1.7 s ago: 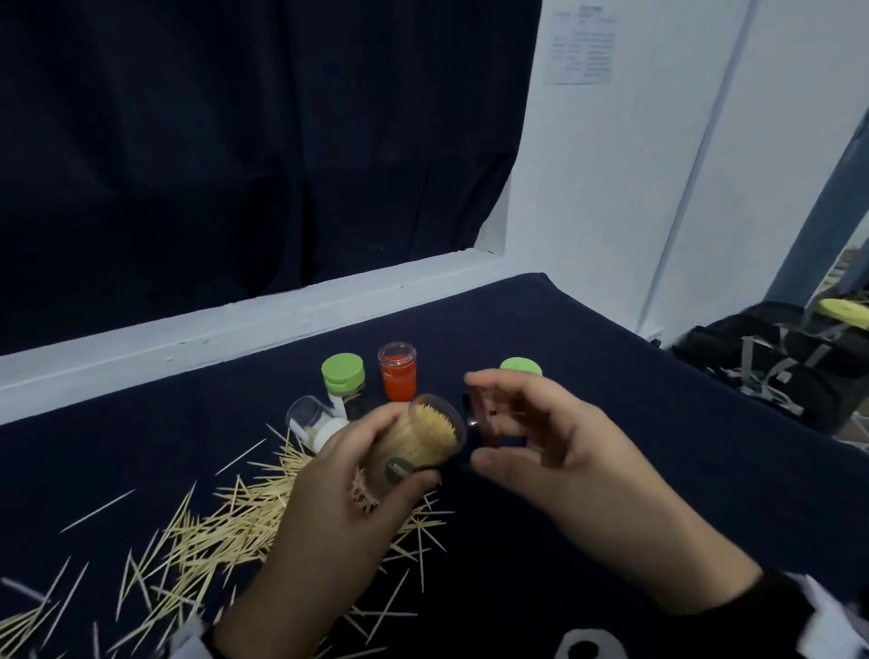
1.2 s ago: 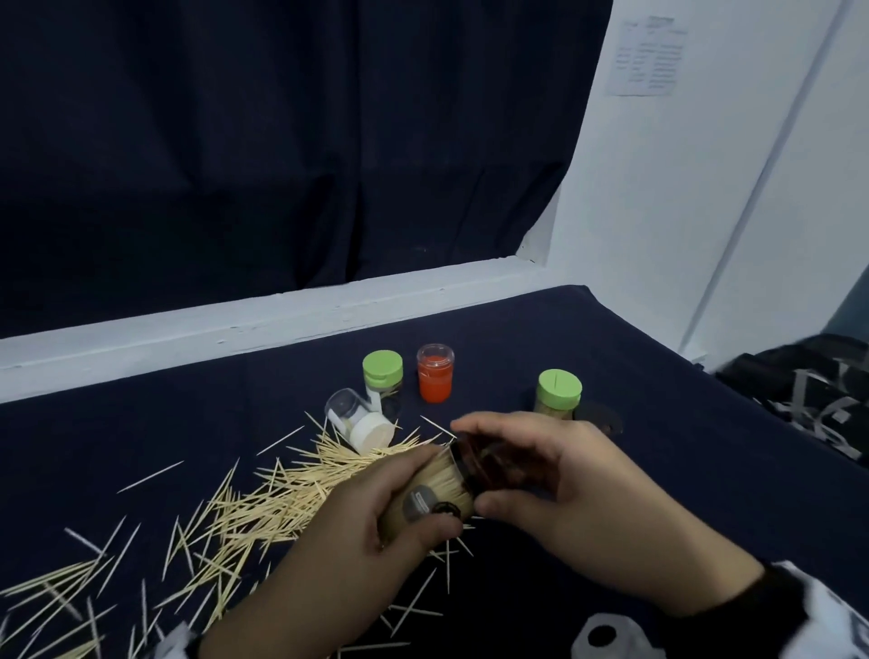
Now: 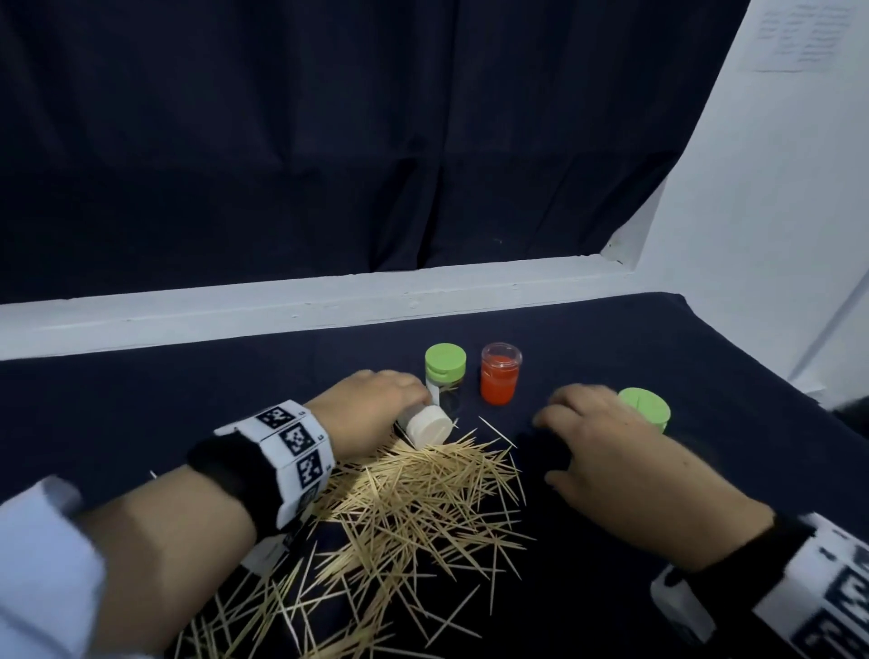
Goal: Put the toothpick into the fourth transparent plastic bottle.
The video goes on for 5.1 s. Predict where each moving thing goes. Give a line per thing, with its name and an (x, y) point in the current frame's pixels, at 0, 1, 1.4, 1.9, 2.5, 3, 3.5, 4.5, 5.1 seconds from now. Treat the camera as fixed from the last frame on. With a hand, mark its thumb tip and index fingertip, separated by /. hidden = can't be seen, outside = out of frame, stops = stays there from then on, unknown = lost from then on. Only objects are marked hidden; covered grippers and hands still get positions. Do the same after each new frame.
clear plastic bottle with white label: (409, 414) (401, 443) (386, 427) (310, 427) (263, 462) (289, 478) (301, 477) (305, 463) (303, 457)
white lid: (430, 428) (445, 431) (574, 488) (596, 608) hidden hidden hidden hidden hidden
bunch of toothpicks: hidden hidden hidden hidden (390, 483) (389, 485) (389, 449) (339, 458) (342, 447)
left hand: (391, 419)/(439, 399) (430, 473)/(431, 410) (412, 463)/(391, 413) (342, 450)/(309, 408) (295, 489)/(263, 442) (321, 502)/(292, 457) (330, 498)/(301, 452) (337, 495)/(312, 454) (341, 480)/(315, 440)
right hand: (529, 467)/(516, 415) (415, 446)/(424, 391) (549, 527)/(521, 444) (487, 545)/(497, 469) (425, 532)/(423, 467) (421, 510)/(419, 471) (429, 469)/(429, 454) (361, 480)/(315, 414) (336, 466)/(324, 434)

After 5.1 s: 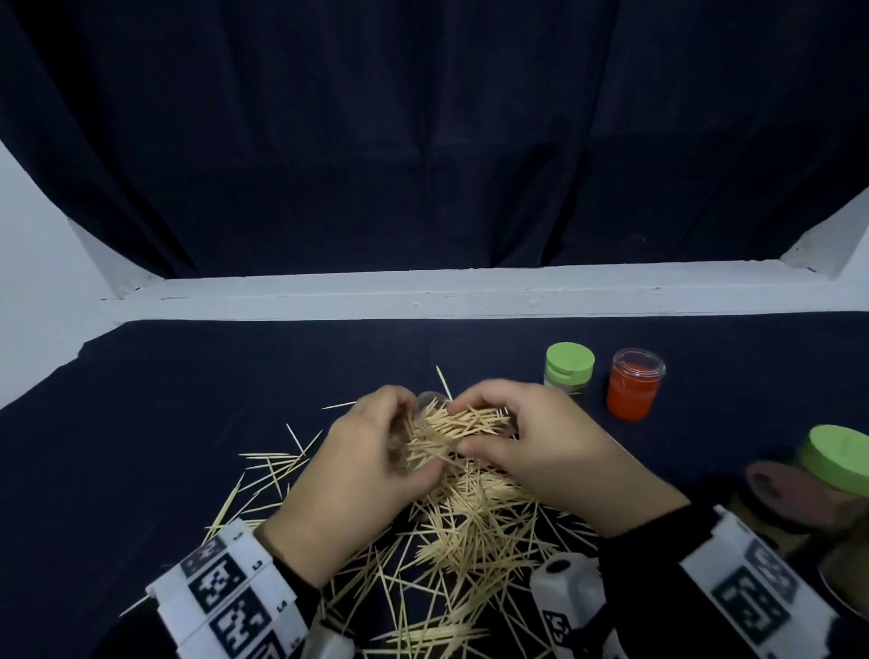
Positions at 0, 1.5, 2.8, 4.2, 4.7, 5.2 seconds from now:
bunch of toothpicks: (456, 428) (441, 435) (433, 427) (446, 433) stops
left hand: (451, 462)/(431, 417) (456, 462)/(435, 404) (448, 451)/(426, 382) (445, 454)/(429, 384) (456, 457)/(443, 392) (447, 453)/(439, 389)
right hand: (449, 446)/(440, 411) (434, 458)/(440, 428) (441, 438)/(435, 432) (452, 465)/(444, 428) (451, 449)/(444, 434) (444, 439)/(435, 434)

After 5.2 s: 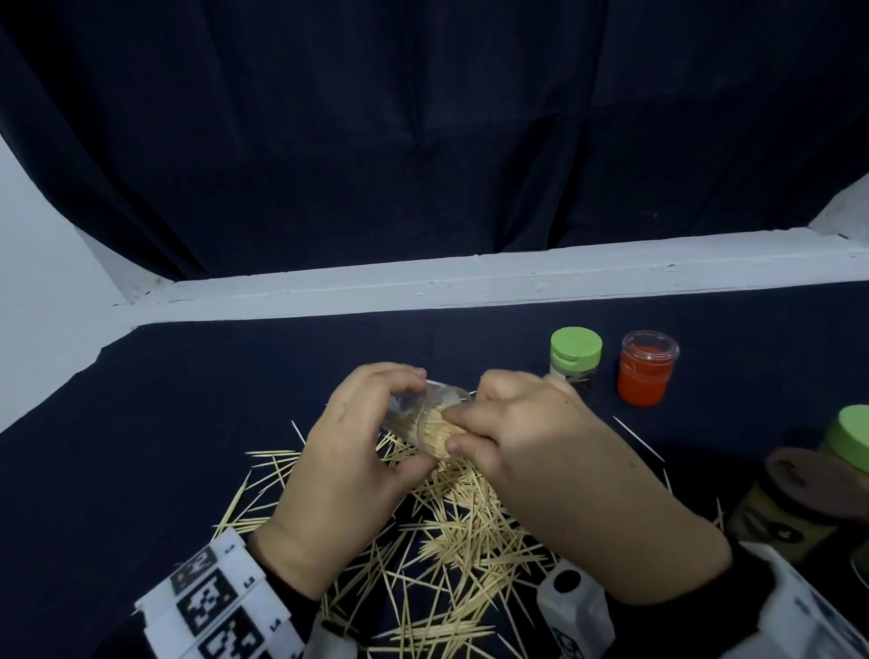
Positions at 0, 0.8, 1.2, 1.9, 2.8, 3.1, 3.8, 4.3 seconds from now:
clear plastic bottle with white label: (425, 417) (353, 405) (349, 440) (378, 438) (375, 439) (369, 434) (371, 438) (378, 440)
bunch of toothpicks: (440, 432) (372, 416) (363, 453) (385, 452) (379, 453) (374, 449) hidden hidden
bunch of toothpicks: hidden hidden hidden hidden (469, 463) (465, 459) (425, 428) (414, 432)
left hand: (441, 448)/(431, 383) (378, 445)/(350, 375) (367, 483)/(350, 415) (397, 478)/(376, 431) (392, 479)/(372, 428) (387, 472)/(368, 420) (394, 464)/(373, 421) (401, 477)/(381, 424)
right hand: (436, 434)/(432, 429) (542, 387)/(522, 359) (538, 486)/(531, 435) (528, 456)/(520, 440) (488, 475)/(499, 449) (509, 465)/(505, 454) (481, 409)/(466, 408) (420, 454)/(405, 395)

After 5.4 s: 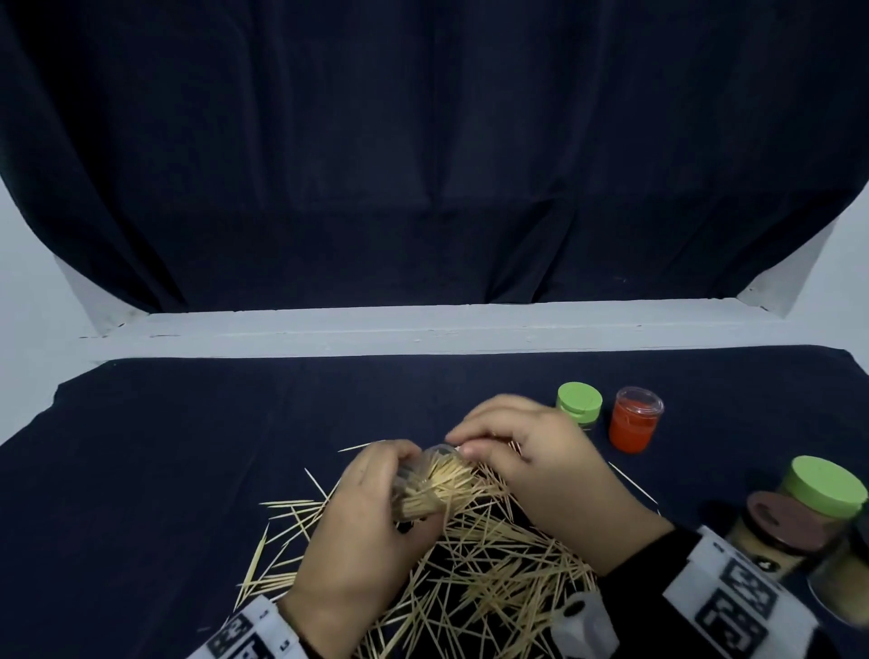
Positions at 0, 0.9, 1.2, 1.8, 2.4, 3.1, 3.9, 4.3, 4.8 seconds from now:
clear plastic bottle with white label: (426, 484) (420, 484) (421, 479) (425, 481) (424, 476) (430, 481) (426, 481) (443, 487) (450, 494)
left hand: (447, 519)/(434, 474) (449, 518)/(428, 471) (442, 517)/(428, 458) (442, 512)/(425, 450) (439, 518)/(426, 453) (436, 521)/(428, 460) (439, 511)/(423, 458) (455, 523)/(437, 462) (464, 529)/(446, 468)
right hand: (457, 445)/(442, 441) (446, 501)/(432, 495) (437, 489)/(421, 477) (443, 476)/(424, 469) (439, 511)/(419, 505) (485, 467)/(465, 458) (574, 513)/(567, 513) (622, 547)/(620, 511) (611, 540)/(610, 508)

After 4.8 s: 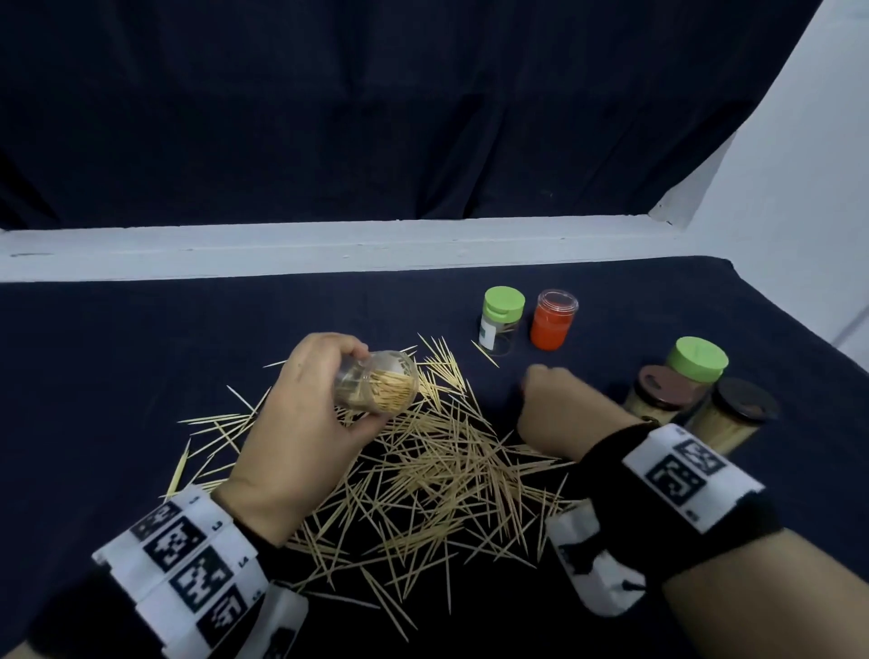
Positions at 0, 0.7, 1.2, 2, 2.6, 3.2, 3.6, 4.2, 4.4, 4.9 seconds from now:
clear plastic bottle with white label: (376, 383) (385, 387) (379, 386) (286, 406) (291, 403) (297, 405) (301, 410) (307, 412) stops
bunch of toothpicks: hidden hidden hidden hidden hidden hidden (426, 452) (428, 452) (428, 450) (426, 411)
left hand: (392, 416)/(371, 358) (397, 419)/(381, 365) (397, 417)/(376, 363) (313, 445)/(283, 383) (315, 437)/(284, 380) (320, 438)/(292, 386) (321, 441)/(295, 391) (325, 444)/(301, 391) (322, 444)/(298, 391) (324, 442)/(304, 396)
right hand: (527, 416)/(527, 392) (563, 437)/(578, 410) (524, 462)/(553, 423) (540, 491)/(566, 466) (500, 413)/(518, 413) (404, 480)/(464, 436) (432, 468)/(449, 429) (417, 479)/(465, 432) (449, 449)/(459, 429) (467, 413)/(455, 419)

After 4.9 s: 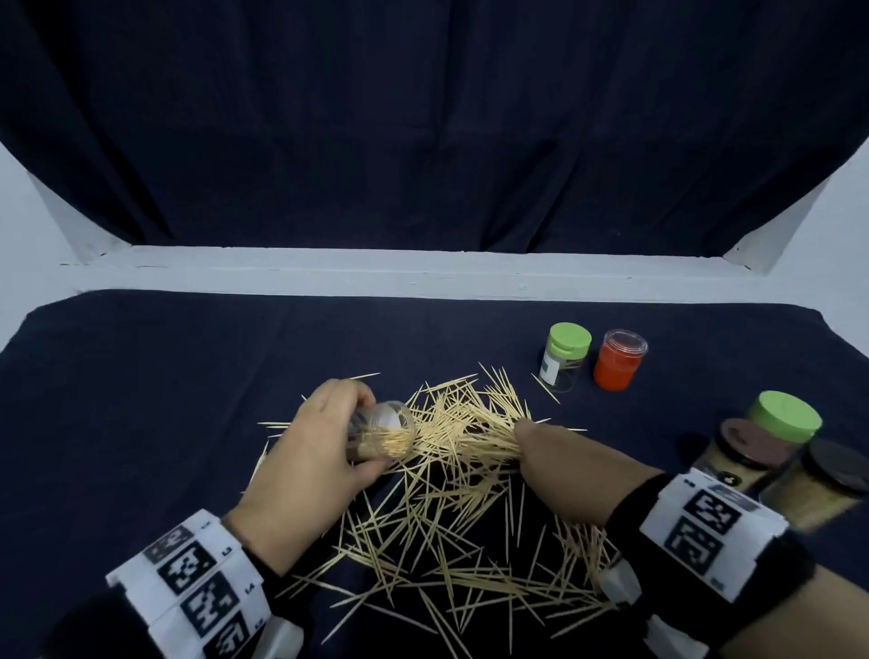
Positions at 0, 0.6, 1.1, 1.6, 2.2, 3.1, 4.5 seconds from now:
clear plastic bottle with white label: (382, 432) (390, 436) (385, 430) (390, 429) (391, 421) (390, 424) (402, 425)
bunch of toothpicks: (489, 442) (416, 426) (414, 424) (420, 420) (421, 414) (407, 426) (418, 433)
left hand: (393, 460)/(381, 414) (412, 460)/(394, 418) (415, 456)/(388, 412) (423, 455)/(395, 411) (423, 451)/(394, 403) (423, 451)/(405, 401) (427, 457)/(409, 398)
right hand: (530, 447)/(518, 452) (466, 422)/(452, 436) (438, 413)/(409, 401) (440, 381)/(394, 388) (424, 390)/(422, 381) (397, 446)/(390, 431) (426, 436)/(404, 442)

